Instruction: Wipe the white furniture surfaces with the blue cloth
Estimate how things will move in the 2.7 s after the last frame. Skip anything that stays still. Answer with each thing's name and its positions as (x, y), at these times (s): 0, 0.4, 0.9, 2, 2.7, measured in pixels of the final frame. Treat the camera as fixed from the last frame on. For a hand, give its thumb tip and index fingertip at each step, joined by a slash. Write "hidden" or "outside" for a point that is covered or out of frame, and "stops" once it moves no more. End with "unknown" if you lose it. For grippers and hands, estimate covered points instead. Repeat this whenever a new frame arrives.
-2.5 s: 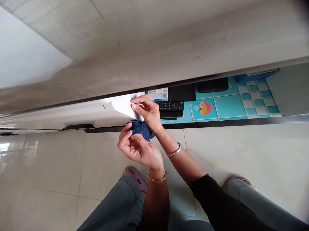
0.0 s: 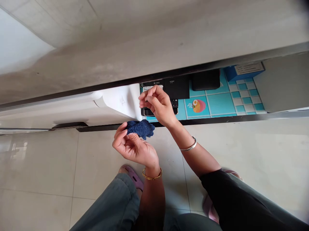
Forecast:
blue cloth: (140, 128) (143, 129) (128, 137) (137, 134) (155, 124)
left hand: (130, 132)/(127, 133) (132, 133)/(129, 134) (115, 146)/(107, 151) (123, 127)/(122, 126) (163, 133)/(167, 133)
right hand: (147, 93)/(150, 99) (145, 105)/(156, 101) (149, 128)/(145, 129) (143, 126)/(140, 122) (151, 109)/(148, 113)

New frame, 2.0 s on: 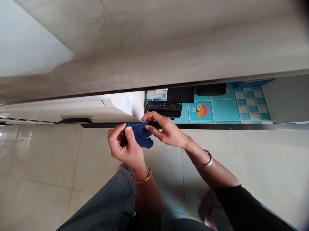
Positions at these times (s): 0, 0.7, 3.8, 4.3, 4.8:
blue cloth: (140, 134) (158, 126) (141, 118) (141, 114) (140, 120)
left hand: (127, 127)/(125, 126) (165, 136)/(169, 136) (140, 128)/(131, 124) (145, 124)/(127, 115) (149, 126)/(128, 118)
right hand: (146, 127)/(143, 123) (155, 111)/(152, 115) (132, 116)/(135, 117) unknown

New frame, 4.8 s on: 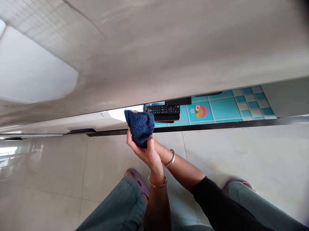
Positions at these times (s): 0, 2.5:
left hand: (149, 131)/(128, 125) (150, 132)/(135, 129)
right hand: (144, 145)/(138, 150) (141, 128)/(151, 131)

